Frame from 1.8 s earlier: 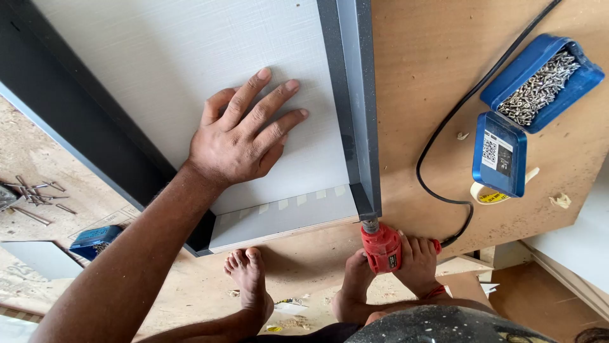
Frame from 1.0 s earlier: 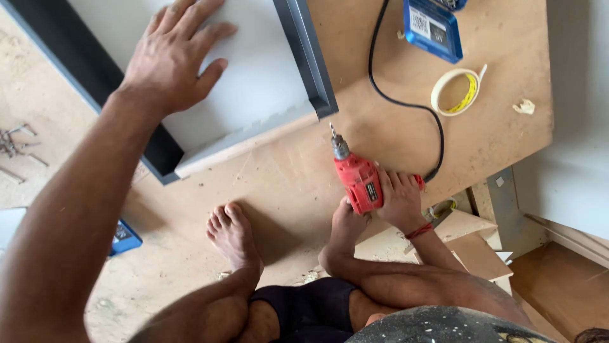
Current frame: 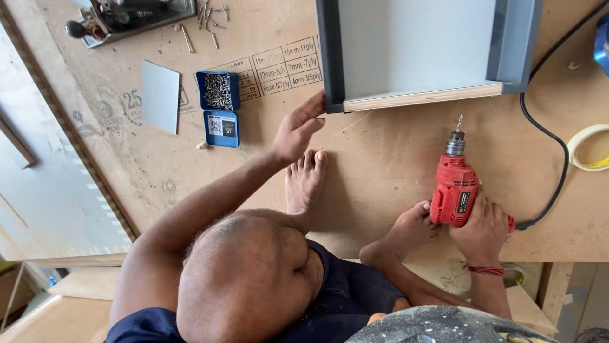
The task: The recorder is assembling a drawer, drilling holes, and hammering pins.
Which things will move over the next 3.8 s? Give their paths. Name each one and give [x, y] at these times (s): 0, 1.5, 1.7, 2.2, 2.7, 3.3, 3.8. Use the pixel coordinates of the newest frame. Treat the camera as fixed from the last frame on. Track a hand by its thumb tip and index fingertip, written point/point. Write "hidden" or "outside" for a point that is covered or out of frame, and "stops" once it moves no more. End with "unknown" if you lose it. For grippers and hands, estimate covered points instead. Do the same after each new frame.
red corded electric drill: [455, 188] [389, 200] [384, 201] [381, 207] [383, 209] [367, 187] [369, 186]
small metal screw: hidden hidden [358, 127] [352, 132] [351, 137] [357, 114] [361, 110]
left hand: [321, 120]/[325, 88] [334, 126]/[337, 126] [355, 131]/[360, 127] [347, 129]/[352, 127] [348, 131]/[353, 133] [356, 117]/[363, 122] [359, 115]/[366, 118]
right hand: [455, 212]/[480, 181] [394, 223]/[414, 186] [397, 221]/[408, 185] [395, 229]/[405, 190] [398, 229]/[406, 193] [388, 213]/[395, 178] [388, 211]/[397, 177]

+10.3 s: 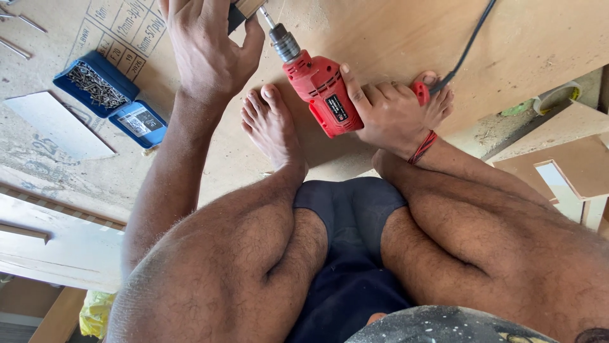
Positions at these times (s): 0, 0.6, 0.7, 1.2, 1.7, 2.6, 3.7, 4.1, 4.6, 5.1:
red corded electric drill: [323, 92] [340, 93] [359, 86] [408, 51] [416, 63] [416, 66] [407, 53] [405, 52] [402, 52] [391, 57]
left hand: [237, 22]/outside [237, 15]/outside [236, 15]/outside [253, 16]/outside [251, 20]/outside [238, 15]/outside [224, 15]/outside [166, 74]/[153, 60] [104, 98]/[99, 98] [88, 102]/[90, 107]
right hand: [342, 112]/[348, 62] [373, 105]/[364, 70] [390, 105]/[385, 64] [453, 63]/[431, 12] [446, 57]/[428, 15] [440, 66]/[427, 18] [442, 54]/[423, 9] [438, 62]/[428, 12] [439, 62]/[431, 11] [412, 89]/[420, 29]

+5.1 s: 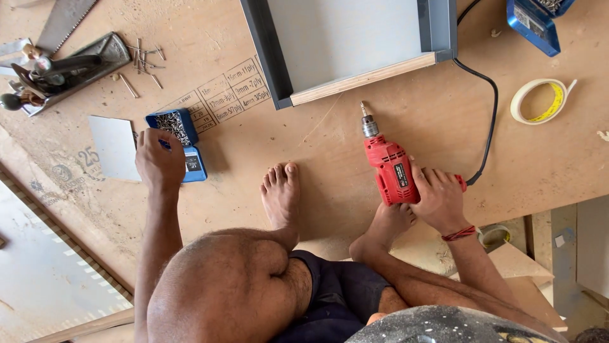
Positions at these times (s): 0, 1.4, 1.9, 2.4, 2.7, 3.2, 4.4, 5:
red corded electric drill: [392, 170] [346, 198] [328, 187] stops
small metal screw: hidden [302, 130] [304, 113] stops
left hand: [168, 136]/[168, 139] [297, 126]/[308, 129] [300, 115]/[316, 117] [302, 116]/[320, 116] [296, 123]/[306, 117] [294, 111]/[293, 95] [295, 114]/[291, 97] [296, 116]/[288, 99]
right hand: [404, 194]/[413, 158] [362, 227]/[361, 180] [336, 218]/[349, 172] [334, 216]/[350, 174] [335, 215]/[351, 173] [334, 210]/[351, 172] [339, 212]/[353, 173] [339, 214]/[353, 173]

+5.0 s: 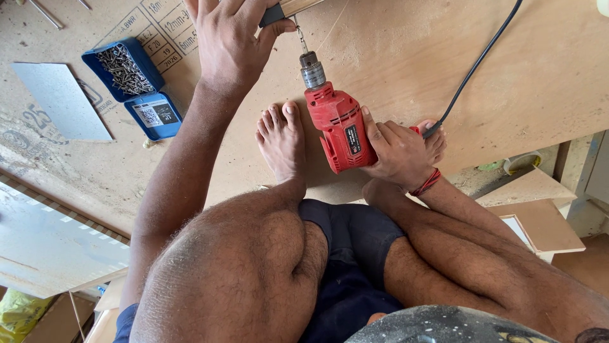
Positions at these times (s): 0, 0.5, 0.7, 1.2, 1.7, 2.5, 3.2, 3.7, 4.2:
red corded electric drill: [340, 127] [339, 127] [339, 127] [337, 127] [337, 126] [338, 123] [330, 121] stops
left hand: [285, 29]/[269, 1] [286, 29]/[268, 3] [285, 29]/[268, 4] [266, 27]/[267, 3] [266, 24]/[269, 5] [268, 20]/[272, 7] [260, 19]/[268, 1] [254, 19]/outside [250, 19]/outside
right hand: [350, 158]/[368, 106] [349, 158]/[368, 106] [350, 155]/[367, 106] [346, 150]/[365, 103] [345, 151]/[365, 101] [347, 150]/[366, 98] [337, 149]/[357, 94] [336, 157]/[355, 92] [333, 156]/[357, 89]

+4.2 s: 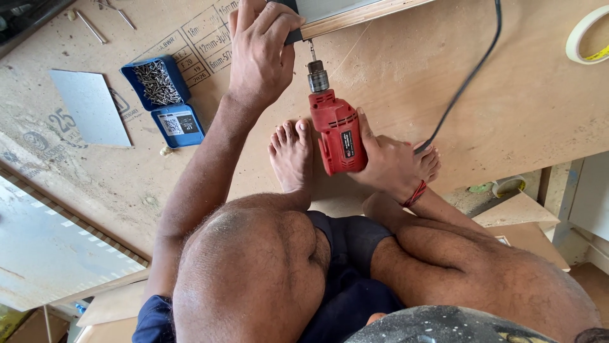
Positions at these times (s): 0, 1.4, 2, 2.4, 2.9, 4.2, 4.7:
red corded electric drill: [337, 132] [398, 131] [405, 151] [397, 160] [397, 161] [427, 150] [496, 143]
small metal screw: hidden hidden hidden [349, 58] [349, 64] [376, 52] [466, 23]
left hand: [280, 42]/[295, 25] [158, 87]/[152, 82] [186, 71]/[183, 74] [339, 50]/[343, 44] [342, 55]/[348, 51] [316, 66]/[321, 56] [288, 24]/[276, 20]
right hand: [341, 167]/[366, 107] [406, 163]/[423, 116] [404, 190]/[435, 132] [407, 202]/[428, 134] [406, 205]/[423, 138] [428, 197]/[447, 144] [515, 191]/[473, 152]

